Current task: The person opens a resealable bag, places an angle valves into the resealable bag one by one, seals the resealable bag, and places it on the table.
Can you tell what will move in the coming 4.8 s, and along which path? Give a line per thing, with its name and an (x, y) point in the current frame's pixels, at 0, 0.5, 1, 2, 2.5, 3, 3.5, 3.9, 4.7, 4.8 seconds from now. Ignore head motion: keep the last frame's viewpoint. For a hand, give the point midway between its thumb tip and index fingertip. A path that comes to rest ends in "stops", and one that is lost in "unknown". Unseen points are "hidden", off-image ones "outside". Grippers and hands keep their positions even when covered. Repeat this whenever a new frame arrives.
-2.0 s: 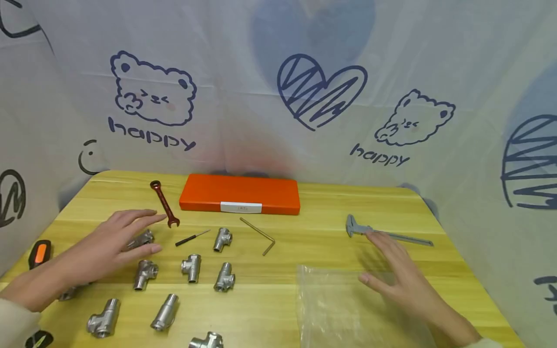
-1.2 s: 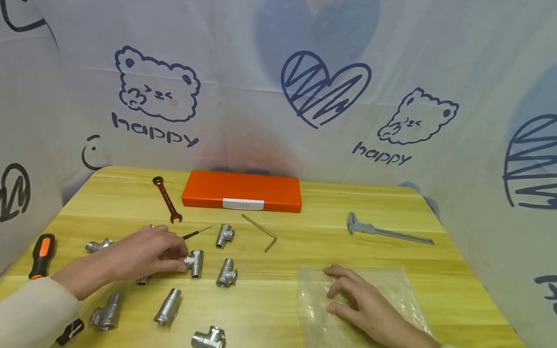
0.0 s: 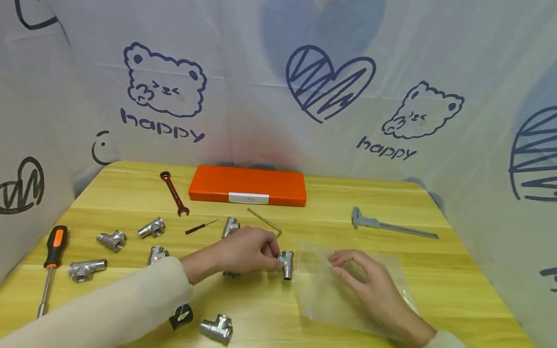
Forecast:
silver angle valve: (286, 265) (307, 281) (357, 308) stops
silver angle valve: (231, 273) (231, 273) (231, 273) (271, 268) (331, 272) hidden hidden hidden hidden hidden
silver angle valve: (218, 329) (218, 329) (218, 329) (218, 329) (218, 329) (218, 329) (218, 326) (224, 325) (306, 277) (330, 284)
left hand: (277, 259) (298, 271) (245, 246) (260, 267) (296, 272) (232, 288) (210, 320) (217, 315) (293, 275) (299, 275)

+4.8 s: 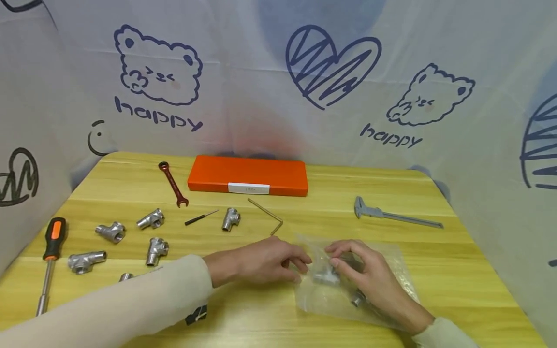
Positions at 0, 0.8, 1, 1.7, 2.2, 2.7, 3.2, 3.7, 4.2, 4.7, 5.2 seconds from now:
silver angle valve: (175, 289) (175, 289) (175, 289) (215, 280) (291, 270) (325, 263) stops
silver angle valve: (157, 251) (157, 251) (157, 251) (157, 251) (157, 251) (157, 251) (157, 251) (152, 254) (165, 252) (248, 264) (326, 287)
left hand: (300, 267) (187, 267) (174, 270) (210, 274) (279, 266) (274, 253) (173, 230) (161, 247) (169, 248) (242, 259) (300, 270)

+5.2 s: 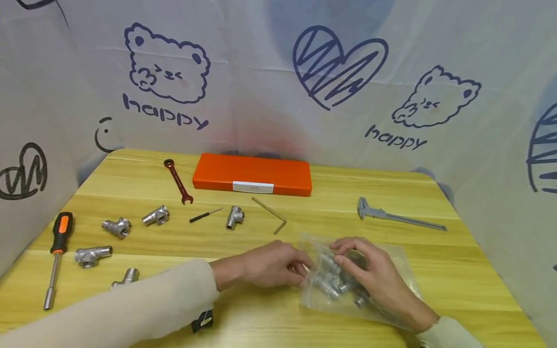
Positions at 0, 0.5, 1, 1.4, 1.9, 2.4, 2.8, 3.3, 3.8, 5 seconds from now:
silver angle valve: (235, 217) (235, 217) (235, 217) (250, 231) (303, 260) (325, 254) (325, 254) (325, 254) (325, 254) hidden
silver angle valve: (157, 216) (157, 216) (157, 216) (157, 216) (157, 216) (157, 216) (157, 216) (157, 216) (158, 207) (322, 253)
left hand: (303, 268) (237, 228) (232, 225) (243, 232) (293, 255) (274, 244) (185, 206) (156, 219) (156, 211) (304, 252)

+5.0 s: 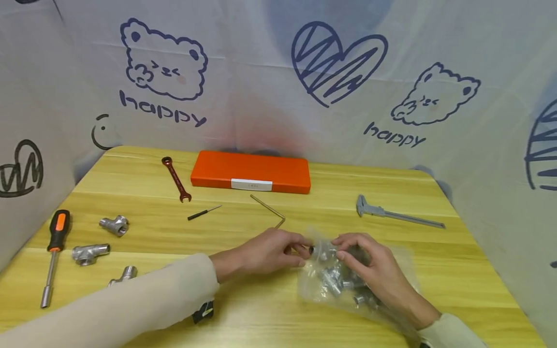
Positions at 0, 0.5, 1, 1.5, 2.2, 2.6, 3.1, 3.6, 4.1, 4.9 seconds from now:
silver angle valve: (114, 225) (114, 225) (114, 225) (115, 224) (219, 230) (287, 250) (322, 255) hidden hidden hidden
left hand: (303, 250) (223, 215) (120, 211) (114, 222) (209, 232) (274, 249) (301, 255) (215, 224) (137, 252) (133, 273)

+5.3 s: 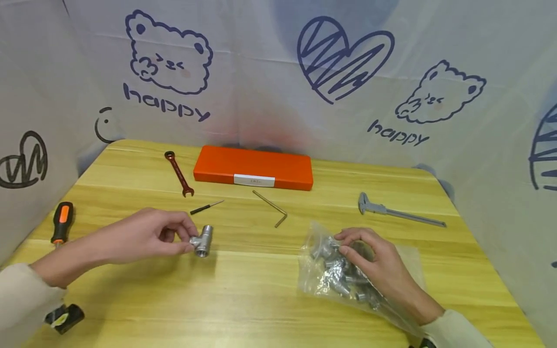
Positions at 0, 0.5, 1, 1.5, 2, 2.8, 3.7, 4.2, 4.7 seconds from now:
silver angle valve: (203, 242) (288, 247) (324, 252) hidden hidden hidden hidden hidden hidden
silver angle valve: (93, 246) (93, 246) (93, 246) (93, 246) (93, 246) (114, 250) (292, 261) (312, 272) hidden
left hand: (197, 243) (279, 244) (304, 248) (218, 223) (118, 234) (127, 234) (278, 253) (302, 258) (294, 283)
right hand: (337, 244) (338, 244) (338, 243) (337, 244) (336, 243) (338, 243) (339, 243) (338, 243) (321, 216)

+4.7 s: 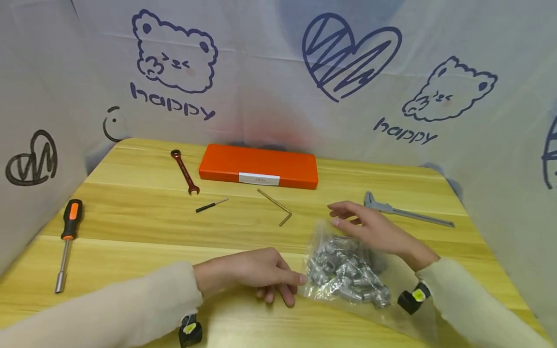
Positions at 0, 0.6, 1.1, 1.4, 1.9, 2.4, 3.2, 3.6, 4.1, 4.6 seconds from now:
clear resealable plastic bag: (361, 276) (356, 270) (338, 252) (335, 246) (334, 256) (335, 258) (331, 268) (326, 270) (331, 270) hidden
left hand: (298, 283) (296, 278) (284, 225) (286, 212) (292, 219) (303, 224) (307, 229) (310, 235) (305, 239) unknown
right hand: (326, 215) (325, 219) (376, 200) (403, 213) (402, 226) (399, 232) (319, 223) (323, 234) (356, 246) unknown

